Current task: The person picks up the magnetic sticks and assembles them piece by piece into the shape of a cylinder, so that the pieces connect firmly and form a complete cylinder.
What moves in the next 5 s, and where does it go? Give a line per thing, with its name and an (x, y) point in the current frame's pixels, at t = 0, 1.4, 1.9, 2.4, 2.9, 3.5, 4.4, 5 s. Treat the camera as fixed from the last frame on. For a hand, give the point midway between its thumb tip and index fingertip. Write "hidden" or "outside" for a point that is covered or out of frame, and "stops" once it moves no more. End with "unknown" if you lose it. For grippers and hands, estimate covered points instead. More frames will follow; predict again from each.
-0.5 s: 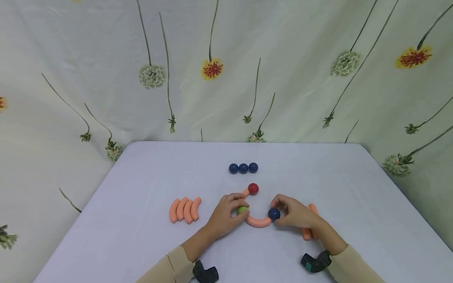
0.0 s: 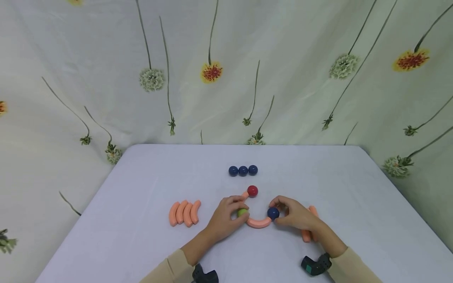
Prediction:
blue magnetic ball: (273, 213) (272, 205) (273, 204) (273, 205) (273, 201) (272, 200) (263, 189) (257, 187)
red magnetic ball: (253, 191) (247, 190) (246, 190) (246, 190) (246, 191) (245, 192) (239, 199) (240, 206)
green magnetic ball: (242, 213) (246, 215) (247, 216) (248, 216) (248, 217) (251, 220) (263, 215) (269, 209)
curved peach magnetic stick: (259, 224) (263, 220) (264, 219) (264, 220) (262, 220) (263, 221) (270, 199) (267, 195)
curved peach magnetic stick: (244, 196) (240, 197) (241, 198) (240, 197) (240, 204) (240, 206) (251, 218) (257, 217)
left hand: (240, 212) (240, 214) (241, 215) (242, 215) (237, 208) (239, 212) (243, 216) (251, 223)
right hand: (263, 215) (265, 206) (265, 204) (259, 207) (244, 220) (248, 219) (255, 209) (254, 206)

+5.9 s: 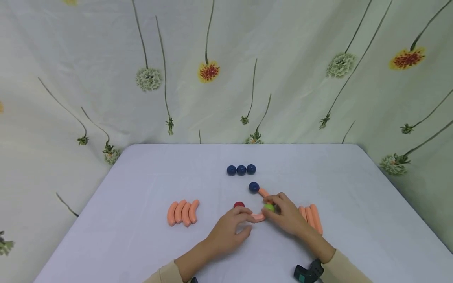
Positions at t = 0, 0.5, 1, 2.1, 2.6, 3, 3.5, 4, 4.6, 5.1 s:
curved peach magnetic stick: (193, 211) (193, 210) (194, 209) (198, 206) (204, 201) (215, 191) (227, 187) (240, 185) stops
left hand: (244, 224) (201, 202) (185, 205) (187, 209) (196, 201) (208, 191) (221, 187) (233, 185) stops

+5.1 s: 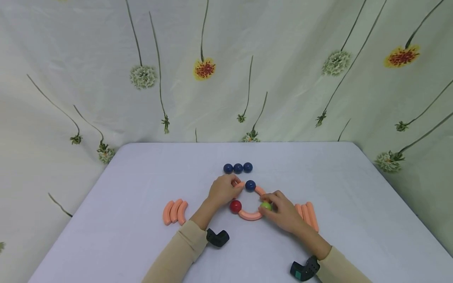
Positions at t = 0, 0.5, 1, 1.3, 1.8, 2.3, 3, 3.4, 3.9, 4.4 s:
blue magnetic ball: (251, 186) (251, 186) (250, 185) (250, 185) (249, 186) (246, 187) (240, 193) (233, 195) stops
red magnetic ball: (236, 206) (236, 206) (235, 206) (235, 206) (235, 207) (234, 210) (237, 220) (235, 224) stops
curved peach magnetic stick: (261, 192) (261, 192) (261, 191) (261, 192) (260, 192) (258, 193) (254, 196) (249, 197) stops
curved peach magnetic stick: (250, 216) (250, 216) (250, 217) (250, 217) (250, 218) (249, 219) (254, 223) stops
curved peach magnetic stick: (239, 186) (240, 187) (241, 188) (240, 188) (239, 190) (236, 191) (232, 204) (228, 209) stops
left hand: (232, 185) (232, 186) (232, 187) (232, 188) (231, 190) (228, 191) (224, 198) (220, 198) (223, 198) (229, 206)
right hand: (250, 204) (250, 203) (250, 203) (250, 204) (250, 204) (248, 204) (252, 201) (272, 199) (292, 200) (299, 208)

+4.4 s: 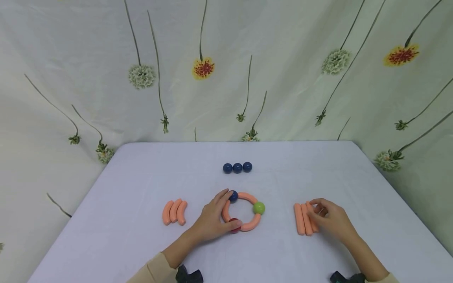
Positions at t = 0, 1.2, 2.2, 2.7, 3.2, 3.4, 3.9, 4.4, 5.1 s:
curved peach magnetic stick: (251, 225) (251, 225) (251, 225) (253, 223) (255, 223) (256, 222) (255, 221) (254, 223) (258, 215)
straight peach magnetic stick: (312, 216) (317, 215) (292, 200) (275, 199) (263, 198) (259, 198) (249, 204) (244, 207) (243, 210)
left hand: (228, 205) (220, 201) (222, 212) (223, 212) (224, 215) stops
right hand: (298, 207) (303, 207) (279, 191) (263, 189) (252, 190) (248, 192) (239, 197) (236, 204) (233, 210)

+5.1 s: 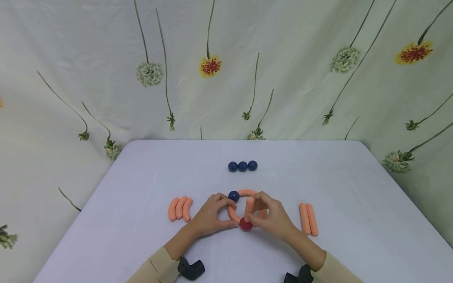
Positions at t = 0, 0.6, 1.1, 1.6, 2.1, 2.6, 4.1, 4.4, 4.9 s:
red magnetic ball: (246, 224) (242, 221) (242, 220) (244, 219) (242, 217) stops
curved peach magnetic stick: (233, 215) (233, 210) (235, 213) (234, 209) (233, 197) stops
straight peach magnetic stick: (312, 219) (312, 219) (312, 219) (312, 219) (312, 219) (312, 219) (319, 219) (319, 216) (306, 204)
right hand: (238, 208) (236, 214) (237, 212) (253, 207) (278, 204) (302, 202) (304, 209) (303, 203) (292, 191)

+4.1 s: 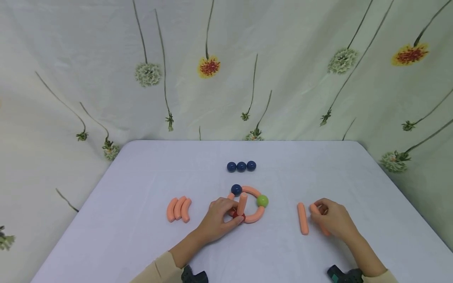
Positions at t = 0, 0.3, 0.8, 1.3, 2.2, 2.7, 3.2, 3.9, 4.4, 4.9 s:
blue magnetic ball: (236, 189) (236, 190) (236, 190) (236, 189) (236, 190) (237, 190) (236, 189) (242, 184) (244, 185) (248, 188)
red magnetic ball: (239, 216) (238, 216) (239, 216) (239, 216) (238, 216) (238, 216) (238, 216) (232, 208) (224, 204) (222, 197)
green magnetic ball: (263, 201) (263, 201) (263, 202) (262, 202) (262, 202) (262, 202) (260, 203) (260, 203) (254, 208) (244, 216)
curved peach magnetic stick: (256, 217) (255, 218) (256, 217) (255, 217) (255, 218) (255, 218) (255, 217) (247, 216) (239, 215) (229, 213)
curved peach magnetic stick: (231, 197) (231, 197) (231, 198) (231, 197) (231, 198) (231, 198) (231, 197) (230, 193) (234, 188) (235, 187)
straight peach magnetic stick: (241, 204) (242, 204) (241, 204) (242, 204) (242, 204) (242, 204) (241, 204) (235, 197) (227, 194) (224, 188)
straight peach magnetic stick: (319, 218) (319, 215) (306, 203) (293, 195) (268, 186) (267, 188) (267, 188) (266, 191) (260, 197) (250, 204)
left hand: (234, 214) (234, 214) (235, 214) (234, 214) (234, 214) (234, 214) (234, 214) (226, 206) (220, 200) (212, 193)
right hand: (303, 209) (302, 203) (291, 191) (279, 183) (259, 180) (258, 183) (251, 197) (250, 203) (245, 210) (239, 217)

